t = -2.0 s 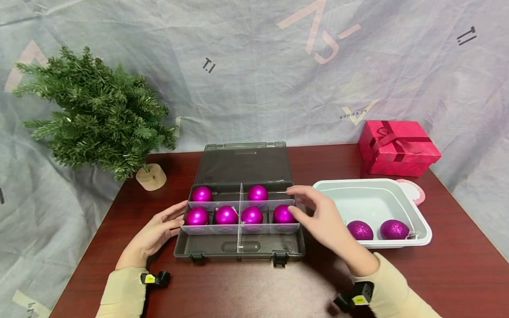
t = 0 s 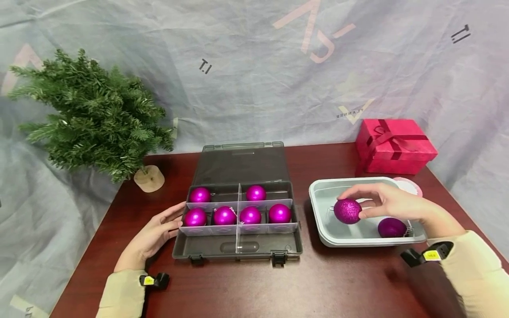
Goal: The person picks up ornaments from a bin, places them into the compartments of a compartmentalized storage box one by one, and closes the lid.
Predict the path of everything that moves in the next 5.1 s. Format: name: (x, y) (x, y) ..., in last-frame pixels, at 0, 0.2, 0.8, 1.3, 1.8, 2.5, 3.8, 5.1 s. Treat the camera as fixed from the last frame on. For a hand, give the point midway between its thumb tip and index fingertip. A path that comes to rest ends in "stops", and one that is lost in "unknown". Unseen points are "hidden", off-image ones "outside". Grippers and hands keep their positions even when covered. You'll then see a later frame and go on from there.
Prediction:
glittery magenta ball ornament: (348, 210) (341, 201) (294, 198) (241, 211) (215, 231) (213, 238) stops
right hand: (351, 208) (346, 198) (302, 194) (247, 209) (219, 228) (216, 238) (304, 215) (387, 227)

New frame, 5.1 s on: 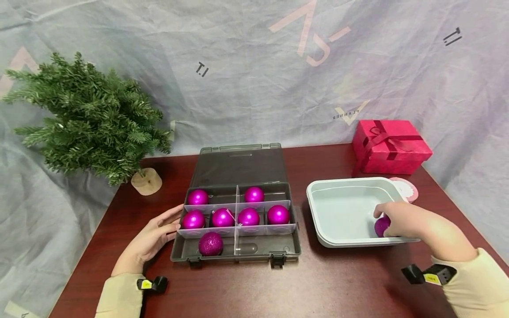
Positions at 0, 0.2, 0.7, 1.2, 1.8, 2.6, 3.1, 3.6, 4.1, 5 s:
glittery magenta ball ornament: (383, 227) (382, 226) (365, 206) (326, 200) (277, 216) (257, 239) (260, 241) stops
left hand: (185, 215) (184, 215) (184, 215) (184, 215) (184, 215) (184, 215) (184, 214) (179, 202) (185, 168) (195, 163)
right hand: (384, 227) (383, 226) (363, 207) (328, 199) (279, 215) (261, 240) (259, 241) (268, 213) (293, 147) (287, 160)

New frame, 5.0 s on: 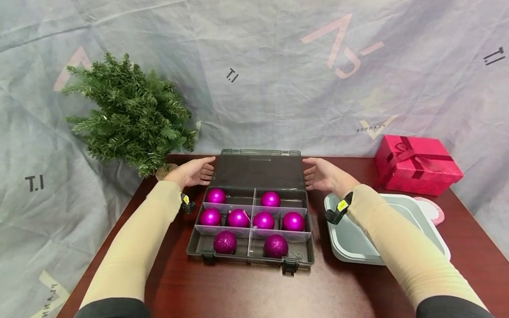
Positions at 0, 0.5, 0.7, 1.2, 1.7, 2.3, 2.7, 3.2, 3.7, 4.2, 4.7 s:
translucent gray storage box lid: (258, 170) (258, 159) (258, 156) (257, 154) (255, 160) (254, 179) (253, 201) (254, 215) stops
left hand: (216, 164) (216, 157) (215, 153) (208, 153) (198, 153) (191, 180) (185, 207) (190, 228) (193, 236) stops
right hand: (306, 168) (305, 159) (306, 156) (311, 152) (318, 155) (322, 179) (323, 214) (318, 236) (317, 243) stops

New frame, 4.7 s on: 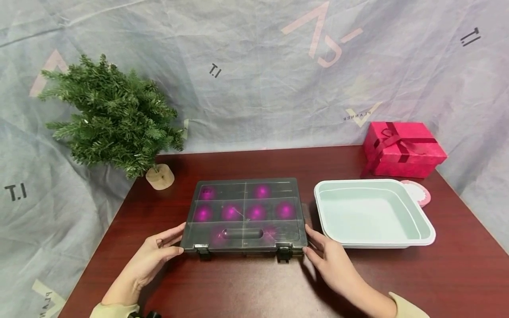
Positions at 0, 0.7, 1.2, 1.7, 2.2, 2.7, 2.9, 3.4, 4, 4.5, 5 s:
left hand: (188, 237) (248, 238) (270, 254) (273, 257) (272, 258) (272, 260) (272, 261) (271, 263) (271, 259) (228, 244) (191, 244)
right hand: (307, 237) (306, 236) (306, 237) (306, 259) (295, 263) (289, 263) (288, 255) (284, 245) stops

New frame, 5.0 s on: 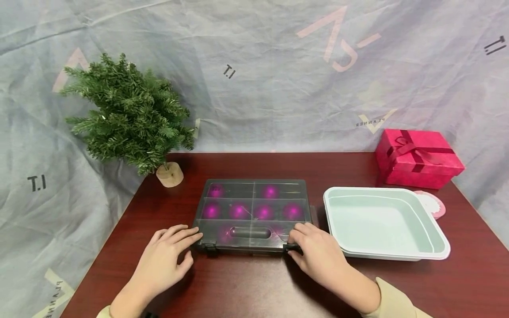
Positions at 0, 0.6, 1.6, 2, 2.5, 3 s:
right hand: (293, 249) (224, 262) (211, 256) (211, 246) (215, 244) (215, 244)

